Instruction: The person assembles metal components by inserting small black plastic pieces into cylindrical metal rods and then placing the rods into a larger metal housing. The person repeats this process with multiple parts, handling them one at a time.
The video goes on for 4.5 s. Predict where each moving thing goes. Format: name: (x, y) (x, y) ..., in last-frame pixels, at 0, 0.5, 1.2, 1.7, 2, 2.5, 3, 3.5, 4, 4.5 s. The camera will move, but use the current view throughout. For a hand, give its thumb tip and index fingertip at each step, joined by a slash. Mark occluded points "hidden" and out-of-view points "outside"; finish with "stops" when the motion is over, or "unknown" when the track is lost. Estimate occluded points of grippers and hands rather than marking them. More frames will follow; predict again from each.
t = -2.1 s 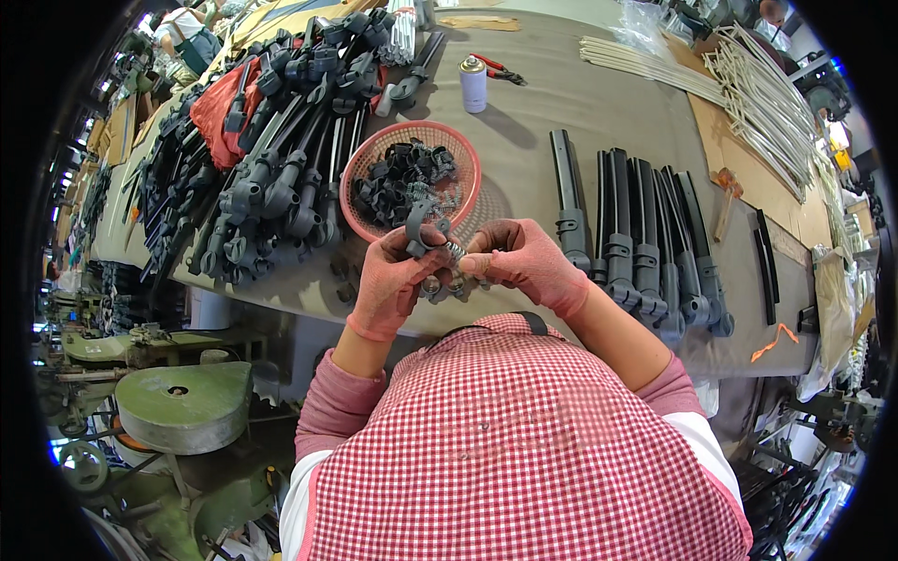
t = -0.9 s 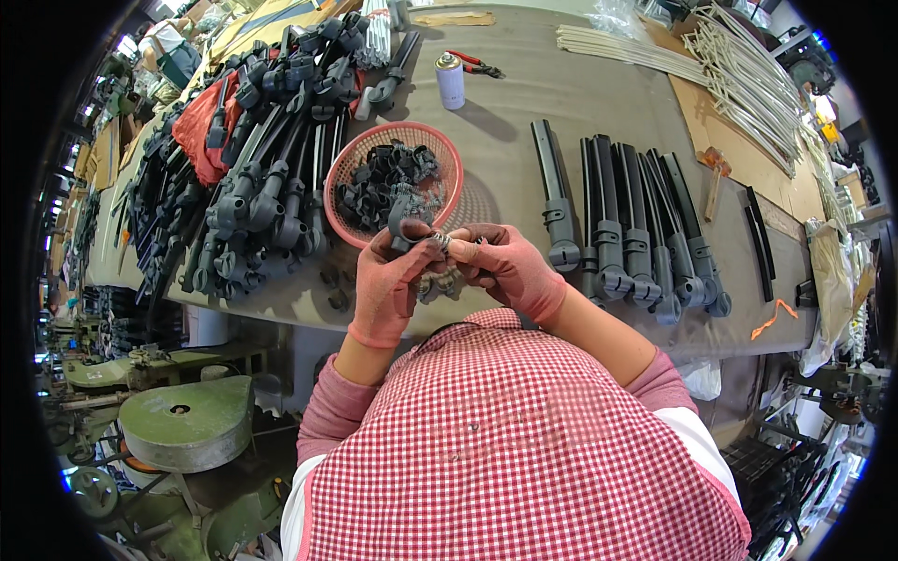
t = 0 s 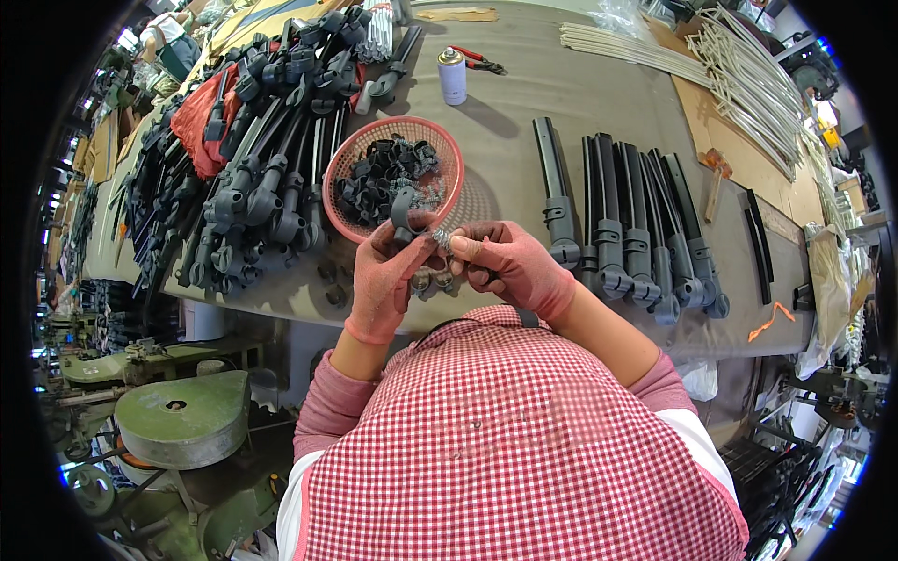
dark gray curved plastic clip: (403, 213) (409, 233) (421, 229) (424, 232) (423, 226) (414, 232) (407, 228) (429, 235) (418, 218) (427, 229)
small metal coil springs: (441, 240) (438, 250) (450, 242) (455, 255) (452, 248) (444, 252) (451, 249) (452, 244) (453, 243) (460, 249)
left hand: (423, 234)/(430, 221) (430, 252)/(434, 238) (440, 247)/(445, 237) (444, 254)/(452, 245) (441, 246)/(445, 238) (435, 255)/(440, 244) (438, 250)/(439, 234) (439, 255)/(440, 237) (439, 245)/(444, 222) (448, 259)/(448, 232)
right hand: (457, 236)/(454, 256) (451, 249)/(452, 262) (464, 255)/(462, 255) (470, 252)/(466, 262) (456, 266)/(453, 263) (459, 266)/(449, 263) (469, 251)/(461, 260) (465, 243)/(455, 252) (467, 252)/(460, 254) (475, 257)/(468, 260)

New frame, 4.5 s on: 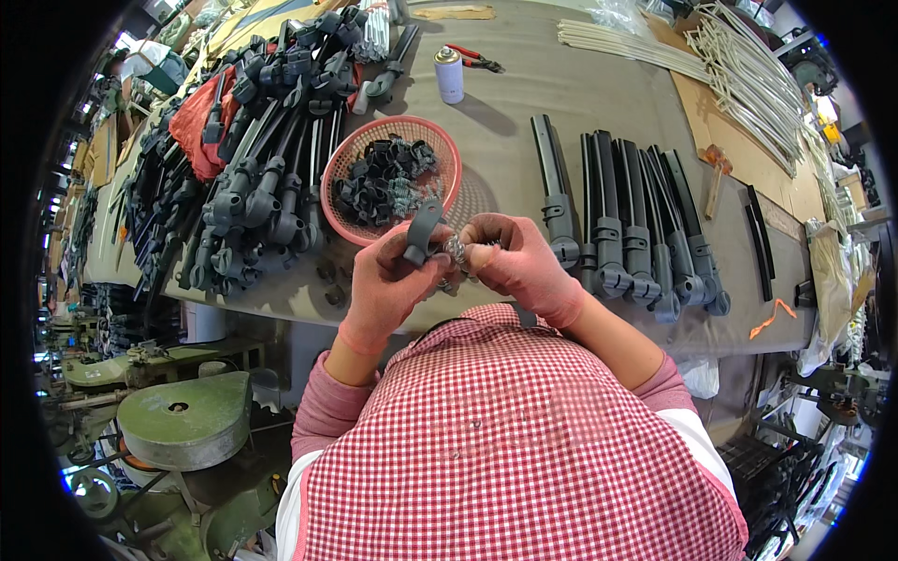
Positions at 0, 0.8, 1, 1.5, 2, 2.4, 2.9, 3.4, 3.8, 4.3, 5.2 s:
dark gray curved plastic clip: (422, 230) (418, 233) (420, 220) (408, 210) (436, 222) (453, 246) (433, 265) (452, 268) (468, 271) stops
dark gray curved plastic clip: hidden hidden hidden hidden hidden hidden hidden hidden (378, 204) (397, 201) (439, 253)
small metal coil springs: (456, 250) (445, 249) (456, 252) (473, 228) (495, 224) (473, 248) hidden hidden hidden hidden hidden
left hand: (444, 259)/(444, 233) (436, 251)/(434, 234) (439, 253)/(441, 233) (428, 235)/(434, 224) (433, 240)/(452, 222) (434, 261)/(446, 253) (410, 267)/(422, 268) (382, 232)/(386, 231) (389, 212)/(392, 209) (401, 216)/(414, 215) (440, 266)/(448, 263)
right hand: (470, 258)/(464, 261) (460, 250)/(450, 255) (471, 247)/(468, 268) (472, 237)/(461, 230) (472, 227)/(468, 225) (462, 251)/(457, 248) (435, 284)/(432, 262) (433, 272)/(440, 266) (447, 246)/(448, 258) (448, 208)/(445, 217) (457, 259)/(454, 268)

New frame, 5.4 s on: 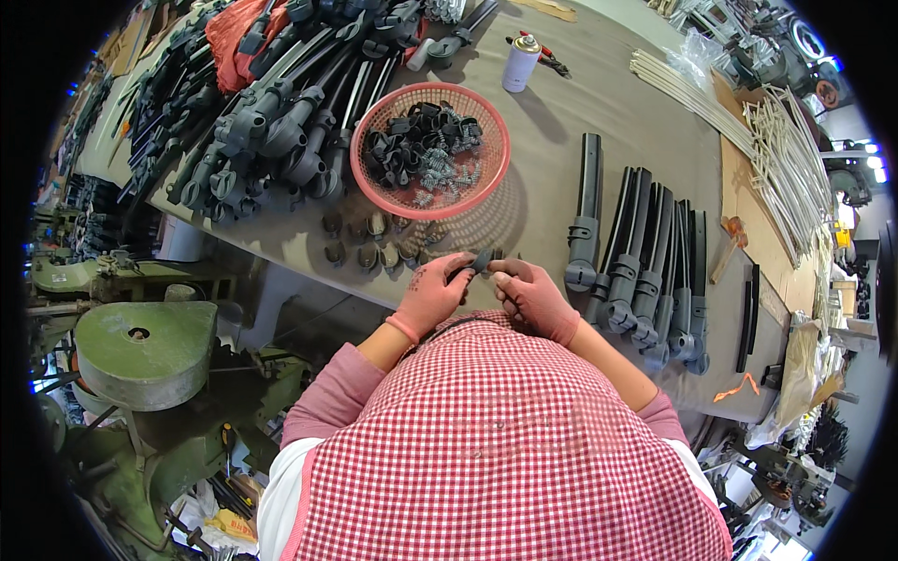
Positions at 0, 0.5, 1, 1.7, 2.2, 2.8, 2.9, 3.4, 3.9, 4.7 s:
dark gray curved plastic clip: (481, 261) (519, 248) stops
dark gray curved plastic clip: hidden hidden hidden (426, 180) (519, 208) (502, 237) (502, 237) (501, 220) (491, 233) hidden
dark gray curved plastic clip: hidden hidden hidden hidden hidden hidden hidden hidden (413, 188) (455, 182)
left hand: (471, 271)/(471, 260) (474, 251)/(465, 238) (422, 181)/(412, 182) (433, 183)/(421, 183) (503, 216)/(514, 212) (491, 241)/(495, 243) (489, 238)/(493, 240) (485, 219)/(489, 226) (420, 197)/(403, 183) (458, 196)/(467, 193)
right hand: (501, 277)/(490, 276) (536, 262)/(527, 274) (538, 252)/(530, 254) (529, 252)/(519, 249) (538, 235)/(533, 223) (512, 248)/(505, 241) (508, 244)/(500, 239) (497, 240)/(502, 231) (493, 241)/(498, 234) (526, 216)/(513, 212)

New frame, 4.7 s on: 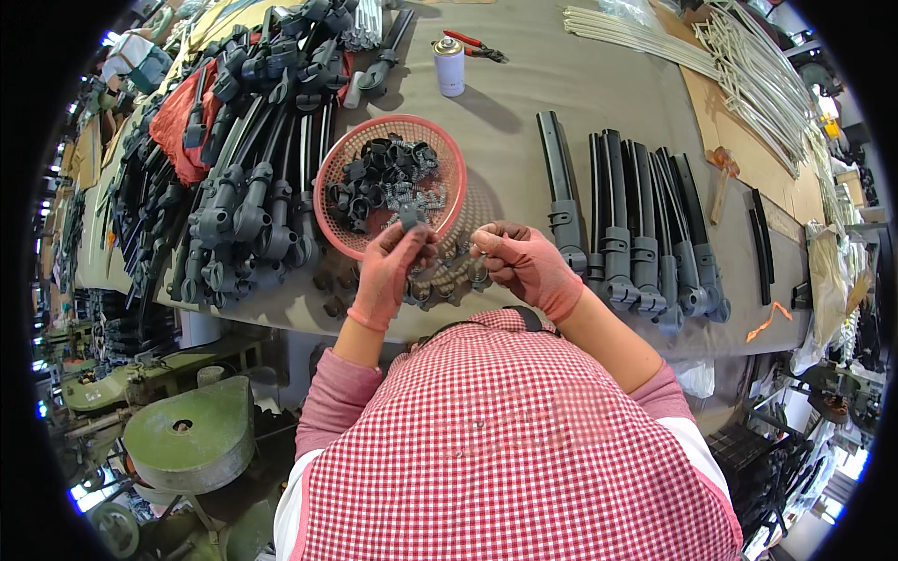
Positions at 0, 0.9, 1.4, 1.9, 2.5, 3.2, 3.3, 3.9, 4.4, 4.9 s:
dark gray curved plastic clip: (411, 219) (443, 257) (466, 267) (467, 254) (474, 257) (492, 241) (502, 231) hidden hidden hidden
dark gray curved plastic clip: hidden hidden hidden hidden hidden hidden hidden hidden (466, 215) (497, 231)
left hand: (418, 232)/(427, 225) (454, 266)/(467, 260) (455, 273)/(465, 273) (455, 260)/(466, 262) (458, 264)/(467, 263) (480, 258)/(474, 240) (429, 222)/(419, 210) (382, 208)/(371, 211) (462, 229)/(467, 229) (491, 250)/(495, 242)
right hand: (484, 234)/(473, 232) (494, 252)/(481, 252) (484, 270)/(477, 259) (477, 266)/(472, 253) (481, 269)/(477, 260) (508, 238)/(504, 242) (512, 230)/(513, 234) (500, 238)/(491, 234) (484, 207)/(479, 208) (517, 242)/(509, 233)

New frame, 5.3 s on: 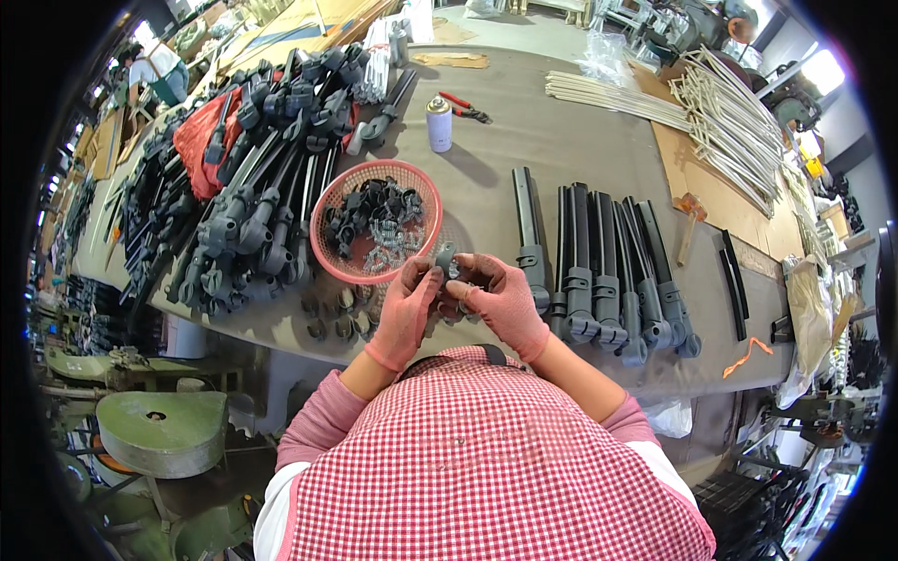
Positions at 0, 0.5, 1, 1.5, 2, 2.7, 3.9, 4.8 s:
dark gray curved plastic clip: (445, 261) (491, 292) (481, 286) stops
dark gray curved plastic clip: hidden hidden hidden (391, 228) (443, 265) (591, 344) (403, 498) (333, 517)
black metal rod with gray joint housing: (530, 243) (530, 243) (530, 243) (530, 243) (530, 243) (523, 244) (341, 527) (301, 543)
left hand: (437, 269)/(444, 271) (378, 267)/(376, 259) (360, 262)/(358, 267) (392, 234)/(394, 234) (431, 273)/(436, 270) (535, 241)/(513, 223) (316, 509)/(327, 497) (277, 539)/(283, 535)
right hand: (455, 285)/(450, 272) (494, 304)/(495, 292) (475, 299)/(483, 290) (476, 242)/(469, 250) (455, 277)/(450, 267) (581, 351)/(584, 335) (403, 477)/(416, 492) (352, 540)/(319, 507)

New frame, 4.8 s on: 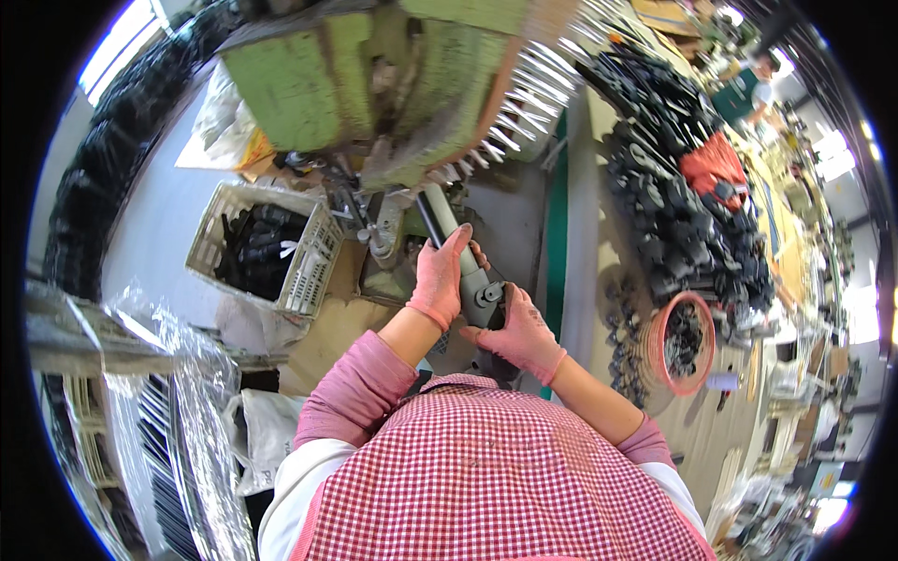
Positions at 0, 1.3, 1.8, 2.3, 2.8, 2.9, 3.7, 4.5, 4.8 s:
black metal rod with gray joint housing: (459, 255) (354, 186) (358, 198) (375, 196) (672, 299) (706, 282) hidden hidden hidden
black metal rod with gray joint housing: (630, 474) (630, 474) (630, 474) (630, 474) (630, 474) (630, 474) (630, 466) (619, 320) (607, 312)
left hand: (466, 224)/(467, 232) (363, 178)/(372, 181) (337, 187)/(352, 185) (331, 133)/(358, 138) (332, 242)/(338, 256) (364, 261)/(368, 275) (457, 291)/(458, 297) (643, 287)/(641, 299) (614, 305)/(611, 314)
right hand: (469, 327)/(501, 289) (375, 247)/(399, 219) (366, 247)/(400, 224) (385, 252)/(422, 223) (647, 304)/(651, 299) (692, 275)/(686, 270) (615, 457)/(626, 473) (615, 416)/(625, 418) (606, 424)/(615, 427)

